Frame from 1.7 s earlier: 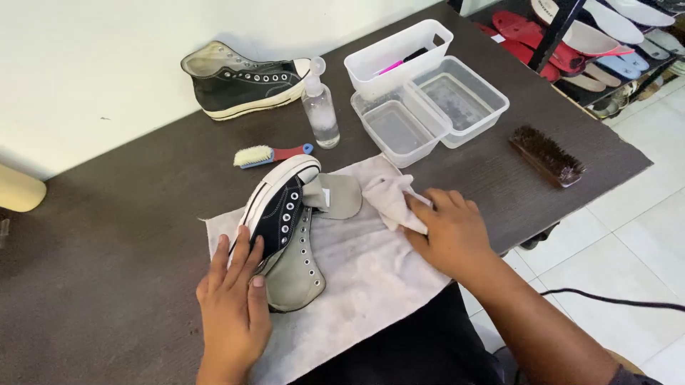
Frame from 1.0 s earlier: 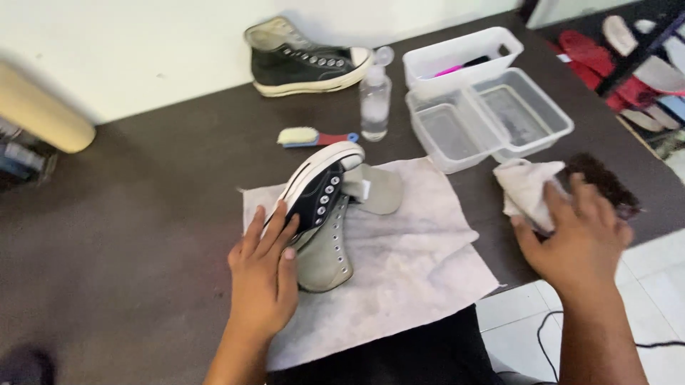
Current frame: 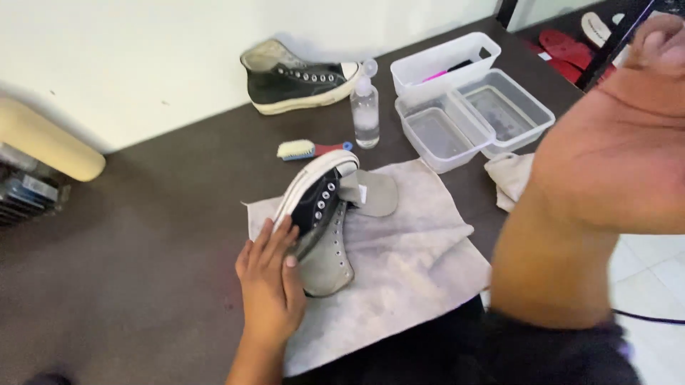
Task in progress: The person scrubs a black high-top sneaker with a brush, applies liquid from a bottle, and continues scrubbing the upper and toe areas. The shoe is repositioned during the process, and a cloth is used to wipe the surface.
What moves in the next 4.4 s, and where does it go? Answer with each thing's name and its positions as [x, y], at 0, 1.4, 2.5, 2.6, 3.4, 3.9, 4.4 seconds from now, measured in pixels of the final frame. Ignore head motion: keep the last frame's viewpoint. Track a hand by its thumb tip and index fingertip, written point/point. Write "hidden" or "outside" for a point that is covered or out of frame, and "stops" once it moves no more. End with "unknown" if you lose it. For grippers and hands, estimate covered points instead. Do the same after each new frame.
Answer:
brown wooden shoe brush: hidden [599, 166] [442, 113] [438, 115] [439, 103] [445, 95] [430, 105]
right hand: outside [593, 181]/[636, 150] [438, 120]/[446, 106] [431, 120]/[442, 107] [436, 108]/[442, 83] [449, 101]/[457, 68] [438, 114]/[442, 89]

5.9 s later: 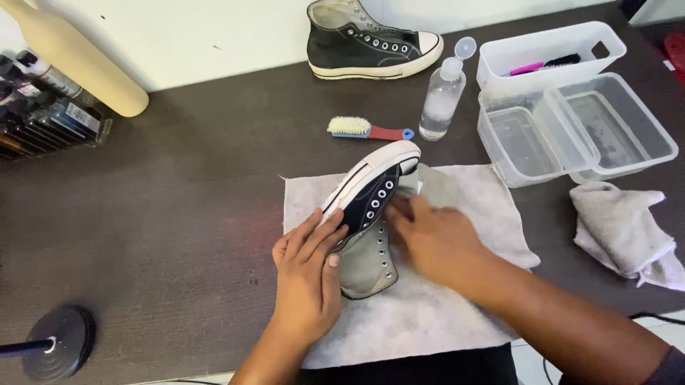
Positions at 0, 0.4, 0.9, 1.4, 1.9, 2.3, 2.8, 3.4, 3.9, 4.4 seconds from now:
brown wooden shoe brush: [402, 205] [400, 213] [387, 231] [403, 205] [383, 235] [403, 212] [395, 216] [399, 208] [405, 202] [386, 230]
right hand: [394, 243]/[390, 208] [391, 236]/[388, 209] [394, 249]/[373, 226] [403, 224]/[386, 204] [390, 255]/[366, 235] [402, 235]/[401, 223] [388, 236]/[378, 213] [392, 224]/[387, 202] [407, 224]/[390, 203] [396, 252]/[373, 227]

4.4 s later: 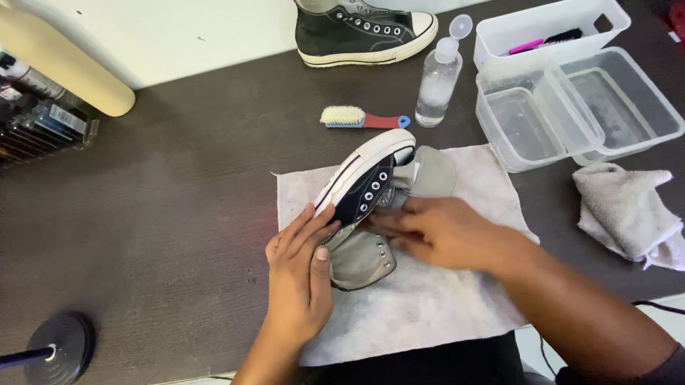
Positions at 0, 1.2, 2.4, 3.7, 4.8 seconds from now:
brown wooden shoe brush: [383, 224] [383, 225] [400, 202] [395, 206] [381, 224]
right hand: [394, 245]/[370, 221] [393, 249]/[365, 225] [402, 226]/[389, 205] [393, 227]/[387, 215] [389, 246]/[364, 225]

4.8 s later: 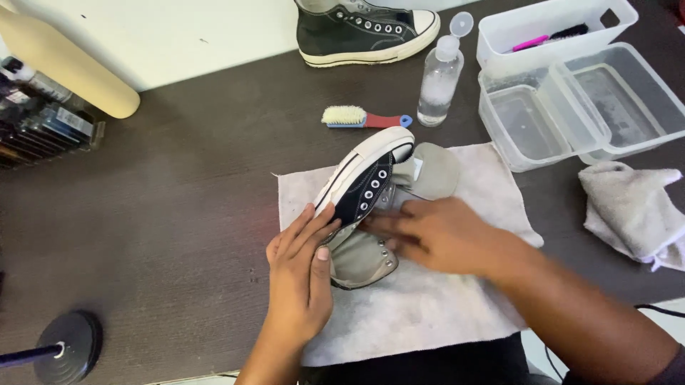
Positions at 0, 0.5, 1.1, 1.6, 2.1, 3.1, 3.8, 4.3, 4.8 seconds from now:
brown wooden shoe brush: [382, 225] [401, 188] [401, 193] [383, 228] [401, 195] [399, 202] [403, 207] [381, 235] [384, 234]
right hand: [390, 246]/[366, 225] [399, 211]/[389, 189] [406, 214]/[388, 193] [398, 250]/[373, 226] [408, 216]/[394, 192] [402, 224]/[389, 200] [409, 225]/[386, 205] [386, 257]/[364, 238] [400, 250]/[375, 232]

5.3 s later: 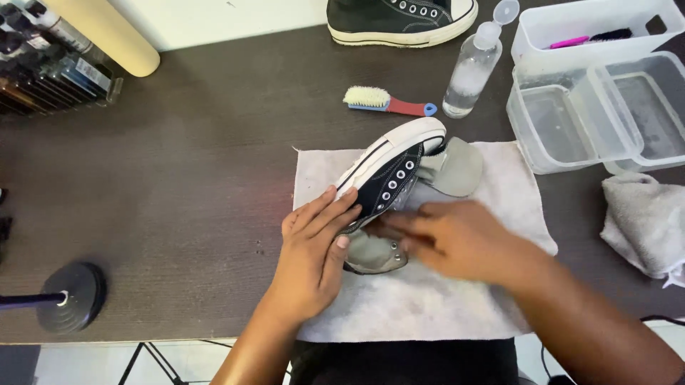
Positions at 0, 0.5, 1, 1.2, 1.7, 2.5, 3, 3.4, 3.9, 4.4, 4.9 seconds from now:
brown wooden shoe brush: [394, 227] [493, 185] [490, 209] stops
small white wiping cloth: [645, 225] [645, 225] [645, 225] [647, 199] [638, 219] hidden hidden hidden hidden [385, 234] [399, 256]
right hand: [405, 245]/[383, 219] [505, 214]/[502, 167] [490, 258]/[485, 216] [612, 204]/[627, 183] [641, 239]/outside [414, 204]/[411, 196] [405, 198]/[402, 192] [396, 206]/[397, 201] [395, 213]/[386, 199] [399, 244]/[376, 226] [414, 262]/[383, 254]

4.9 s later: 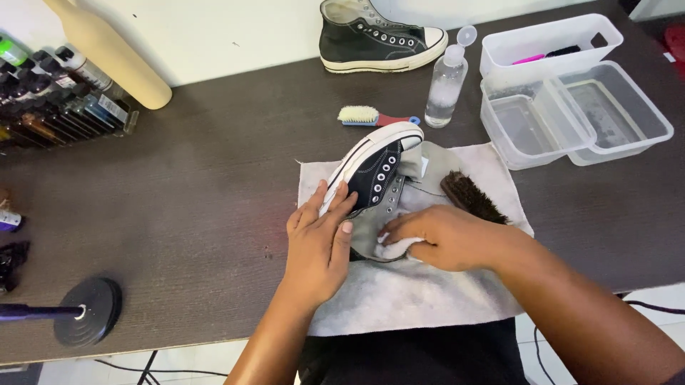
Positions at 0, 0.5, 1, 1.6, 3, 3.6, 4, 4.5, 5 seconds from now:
black high-top sneaker: [372, 185] [373, 190] [372, 189] [375, 193] [385, 189] [372, 205] [366, 207] [357, 190] [312, 175]
small white wiping cloth: [396, 246] [412, 206] [401, 228] [387, 254] [629, 215] [633, 220] stops
left hand: [345, 223]/[355, 196] [343, 228]/[360, 203] [342, 227]/[360, 207] [341, 228]/[360, 204] [353, 229]/[363, 208] [354, 252]/[346, 225] [378, 174]/[354, 179] [366, 155]/[338, 148] [297, 206]/[271, 148]
right hand: [410, 248]/[382, 244] [420, 210]/[398, 188] [403, 209]/[397, 197] [391, 256]/[373, 251] [664, 206]/[668, 195] [472, 222]/[471, 203] [378, 300]/[384, 260] [372, 278]/[358, 264] [392, 238]/[389, 217]

